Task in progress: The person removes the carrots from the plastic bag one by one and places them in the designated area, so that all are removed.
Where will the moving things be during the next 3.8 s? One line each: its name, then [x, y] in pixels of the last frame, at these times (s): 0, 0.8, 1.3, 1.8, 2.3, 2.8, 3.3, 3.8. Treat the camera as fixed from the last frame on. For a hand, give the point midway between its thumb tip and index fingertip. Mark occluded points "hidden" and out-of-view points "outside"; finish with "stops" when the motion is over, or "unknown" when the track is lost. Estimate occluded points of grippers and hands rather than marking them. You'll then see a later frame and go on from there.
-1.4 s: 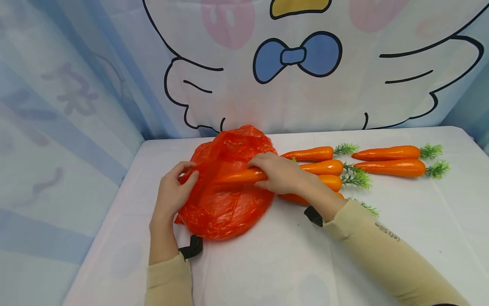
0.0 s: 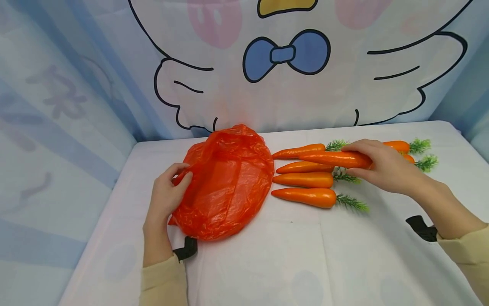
orange carrot with green leaves: [340, 159] [381, 163] [397, 173] [401, 182] [401, 182] [393, 177] stops
right hand: [344, 163] [386, 164] [402, 174] [404, 183] [415, 183] [405, 179] stops

